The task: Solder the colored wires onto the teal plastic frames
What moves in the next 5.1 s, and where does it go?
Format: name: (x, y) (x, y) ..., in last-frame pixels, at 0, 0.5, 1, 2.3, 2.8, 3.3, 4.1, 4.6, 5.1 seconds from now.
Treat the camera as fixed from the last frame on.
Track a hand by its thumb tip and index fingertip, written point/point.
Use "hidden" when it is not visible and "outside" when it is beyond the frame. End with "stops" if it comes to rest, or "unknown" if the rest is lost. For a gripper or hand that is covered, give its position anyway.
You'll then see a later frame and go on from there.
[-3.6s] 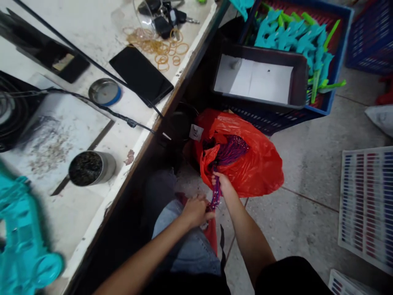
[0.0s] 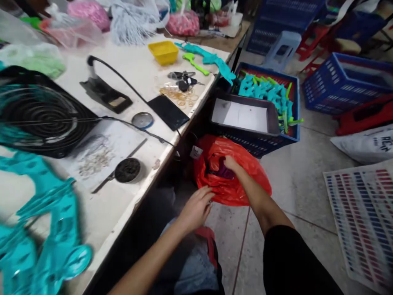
red plastic bag: (230, 172) (230, 163) (241, 168) (230, 171) stops
thick purple wire bundle: hidden hidden hidden (212, 173) (215, 166) (210, 170) (217, 181) (221, 187) (214, 186)
left hand: (209, 206)/(214, 196) (204, 186)/(204, 188) (217, 200)/(216, 201) (206, 168)/(206, 172) (207, 165)/(206, 167) (206, 162)/(205, 165) (214, 195)/(214, 194) (226, 202)/(223, 211) (206, 195)/(200, 198)
right hand: (218, 157)/(219, 155) (221, 147)/(218, 148) (216, 170)/(218, 169) (215, 172)/(211, 170) (216, 155)/(217, 152) (209, 170)/(211, 170) (226, 174)/(228, 182) (226, 180)/(230, 188) (238, 179)/(243, 188)

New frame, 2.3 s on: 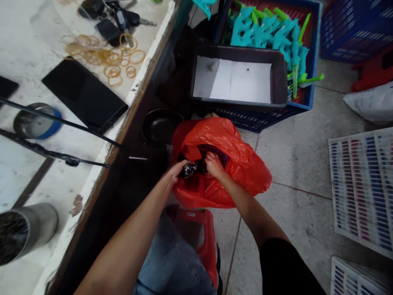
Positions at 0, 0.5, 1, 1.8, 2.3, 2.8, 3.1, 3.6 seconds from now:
thick purple wire bundle: (201, 164) (201, 159) (198, 161) (204, 181) (208, 191) (198, 191) (186, 191) (186, 217)
left hand: (192, 161)/(192, 166) (191, 159)/(191, 161) (187, 158)/(186, 161) (198, 203)/(200, 198) (213, 212)/(212, 220) (188, 205)/(183, 207) (173, 213)/(163, 224) (194, 232)/(194, 228)
right hand: (206, 161)/(201, 158) (206, 140)/(207, 135) (198, 158)/(202, 157) (215, 171)/(218, 179) (213, 184)/(219, 191) (229, 182)/(236, 191) (235, 196)/(240, 211) (190, 233)/(188, 230)

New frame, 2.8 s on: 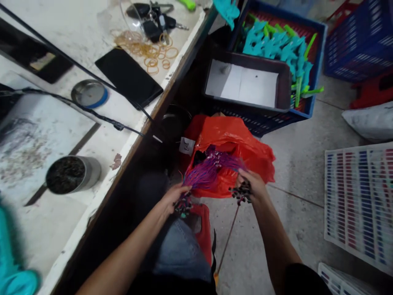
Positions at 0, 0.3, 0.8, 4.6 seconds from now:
thick purple wire bundle: (208, 172) (199, 169) (195, 193) hidden
left hand: (198, 183)/(192, 185) (188, 184)/(178, 193) (203, 203)/(202, 203) unknown
right hand: (236, 165)/(241, 175) (241, 177)/(243, 191) (198, 207)/(195, 205) unknown

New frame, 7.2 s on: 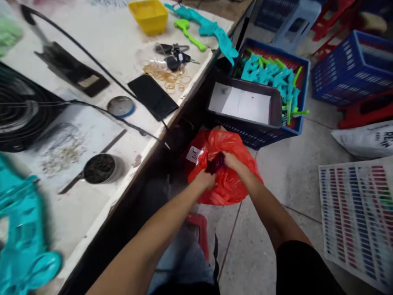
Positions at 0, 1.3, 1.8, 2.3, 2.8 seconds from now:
purple wire bundle with LEDs: hidden (200, 166) (204, 172) (217, 172) (219, 180)
left hand: (216, 183)/(215, 177) (197, 171)/(196, 171) (207, 162)/(205, 166) (222, 186)/(220, 178) (206, 181)/(207, 177)
right hand: (217, 153)/(217, 150) (201, 167)/(201, 163) (206, 181)/(196, 177) (217, 152)/(218, 158) (224, 150)/(224, 157)

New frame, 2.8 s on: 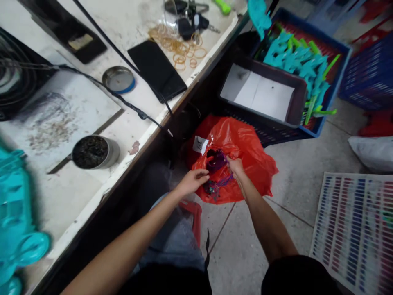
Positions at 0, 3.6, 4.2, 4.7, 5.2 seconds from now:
red plastic bag: (233, 157) (229, 150) (229, 154) stops
purple wire bundle with LEDs: (222, 176) (222, 176) (226, 165) (208, 170) (212, 171)
left hand: (209, 175)/(211, 172) (213, 153)/(212, 148) (228, 182)/(224, 185) (211, 171)/(213, 177) (214, 175)/(211, 177)
right hand: (233, 145)/(232, 153) (242, 156)/(246, 168) (226, 160)/(224, 173) (222, 149)/(217, 153) (225, 160)/(224, 162)

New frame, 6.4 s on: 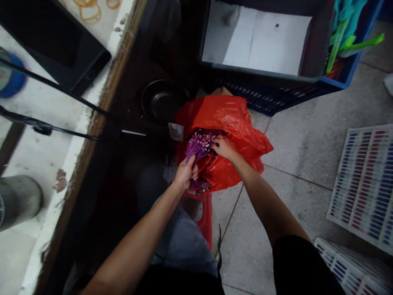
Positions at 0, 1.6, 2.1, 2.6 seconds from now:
purple wire bundle with LEDs: (195, 157) (194, 161) (186, 158) (176, 172)
left hand: (195, 153)/(191, 165) (186, 156)/(184, 174) (177, 152)/(179, 167) (165, 168)/(165, 188)

